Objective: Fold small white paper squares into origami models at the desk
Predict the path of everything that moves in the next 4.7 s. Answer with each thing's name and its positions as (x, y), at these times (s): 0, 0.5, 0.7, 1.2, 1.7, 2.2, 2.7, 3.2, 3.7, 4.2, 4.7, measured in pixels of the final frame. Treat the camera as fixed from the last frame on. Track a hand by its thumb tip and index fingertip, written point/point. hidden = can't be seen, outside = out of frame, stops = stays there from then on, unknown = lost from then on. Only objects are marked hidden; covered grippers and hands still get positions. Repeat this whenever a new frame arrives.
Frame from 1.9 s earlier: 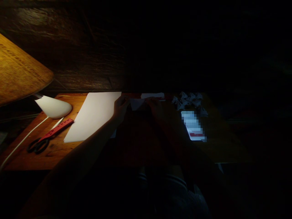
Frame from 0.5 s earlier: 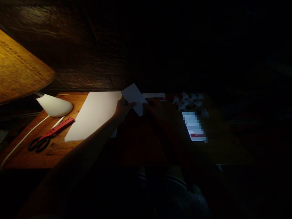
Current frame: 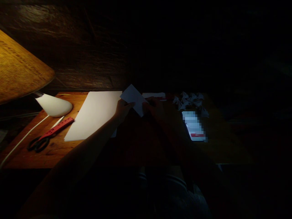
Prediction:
small white folded paper: (134, 100) (134, 98) (138, 100) (137, 111) stops
left hand: (136, 103)/(132, 100) (135, 102)/(131, 99) (133, 99)/(131, 99) (138, 113)/(143, 109) (137, 114)/(143, 109) (137, 114)/(143, 108) (137, 113)/(143, 105) (138, 115)/(143, 107) stops
right hand: (144, 103)/(145, 103) (143, 100)/(146, 100) (148, 100)/(150, 102) (150, 106)/(150, 106) (149, 109)/(145, 108) (148, 112)/(146, 109) (148, 111)/(144, 107) (147, 111)/(144, 110) (148, 111)/(146, 107) (149, 109)/(146, 109) (148, 112)/(146, 109)

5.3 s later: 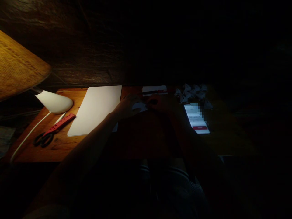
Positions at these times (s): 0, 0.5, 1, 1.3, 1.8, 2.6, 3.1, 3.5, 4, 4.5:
left hand: (139, 109)/(144, 102) (140, 109)/(145, 103) (140, 109)/(144, 105) (140, 109)/(143, 106) (140, 109)/(146, 106) (139, 109)/(146, 107) stops

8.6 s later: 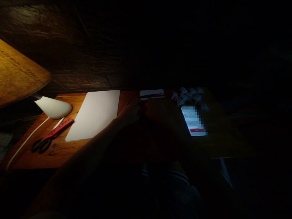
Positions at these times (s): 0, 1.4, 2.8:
right hand: (145, 107)/(145, 107) (146, 107)/(145, 107) (156, 108)/(156, 108)

